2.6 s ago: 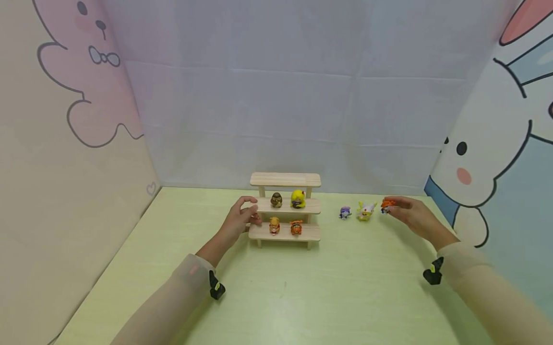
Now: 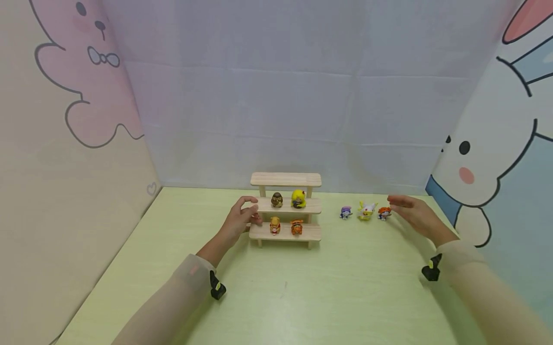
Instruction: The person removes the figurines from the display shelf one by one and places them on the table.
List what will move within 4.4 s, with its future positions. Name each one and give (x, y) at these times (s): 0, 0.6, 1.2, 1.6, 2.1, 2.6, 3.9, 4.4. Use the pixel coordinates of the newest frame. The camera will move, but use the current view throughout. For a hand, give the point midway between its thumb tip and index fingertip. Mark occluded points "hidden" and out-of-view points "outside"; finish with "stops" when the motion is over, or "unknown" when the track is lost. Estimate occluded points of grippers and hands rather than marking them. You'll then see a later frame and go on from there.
right hand: (388, 201) (388, 188) (368, 186) (353, 188) (337, 193) (321, 199) (298, 196) (296, 195)

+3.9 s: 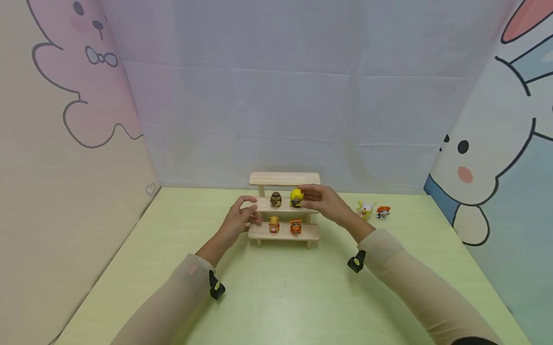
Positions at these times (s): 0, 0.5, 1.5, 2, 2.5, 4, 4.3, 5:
yellow Pikachu figurine: (296, 198) (296, 199) (303, 199) (312, 200) (322, 200) (344, 218) (345, 223) (345, 226)
right hand: (297, 196) (295, 194) (301, 195) (311, 195) (321, 196) (342, 214) (344, 218) (345, 221)

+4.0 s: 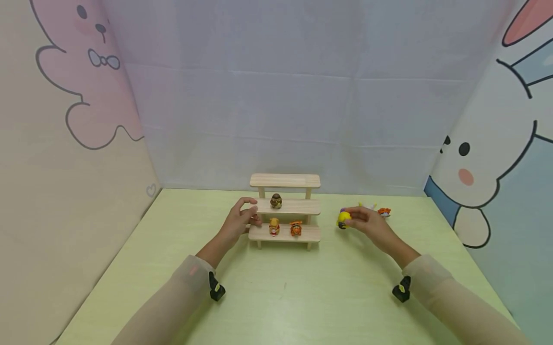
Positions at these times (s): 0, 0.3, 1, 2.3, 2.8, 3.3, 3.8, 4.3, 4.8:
right hand: (343, 215) (345, 220) (345, 223) (347, 211) (333, 203) (317, 201) (304, 200) (290, 201) (281, 199)

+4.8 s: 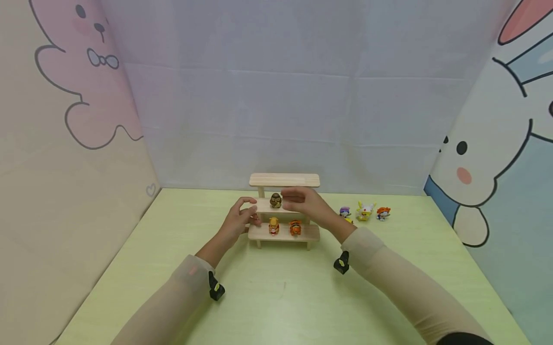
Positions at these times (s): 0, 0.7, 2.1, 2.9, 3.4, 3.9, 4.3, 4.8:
brown figurine: (276, 200) (275, 201) (277, 200) (285, 201) (292, 202) (302, 202) (312, 204) (328, 205)
right hand: (281, 199) (272, 198) (272, 197) (282, 195) (290, 196) (300, 197) (310, 198) (326, 200)

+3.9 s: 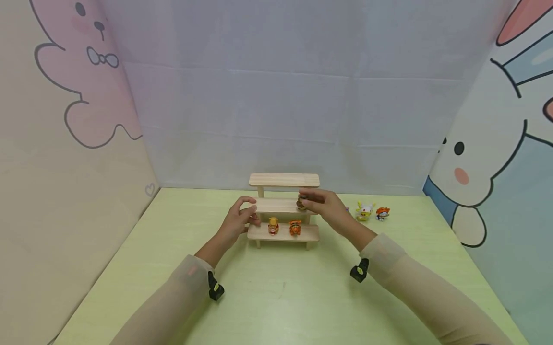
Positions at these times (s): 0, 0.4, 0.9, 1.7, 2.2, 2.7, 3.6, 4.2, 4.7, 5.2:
brown figurine: (302, 202) (312, 204) (327, 205) (354, 214) (363, 220) (365, 226) (365, 230) stops
right hand: (300, 197) (310, 198) (326, 200) (353, 210) (363, 216) (363, 223) (362, 226) (364, 223) (365, 217) (357, 211)

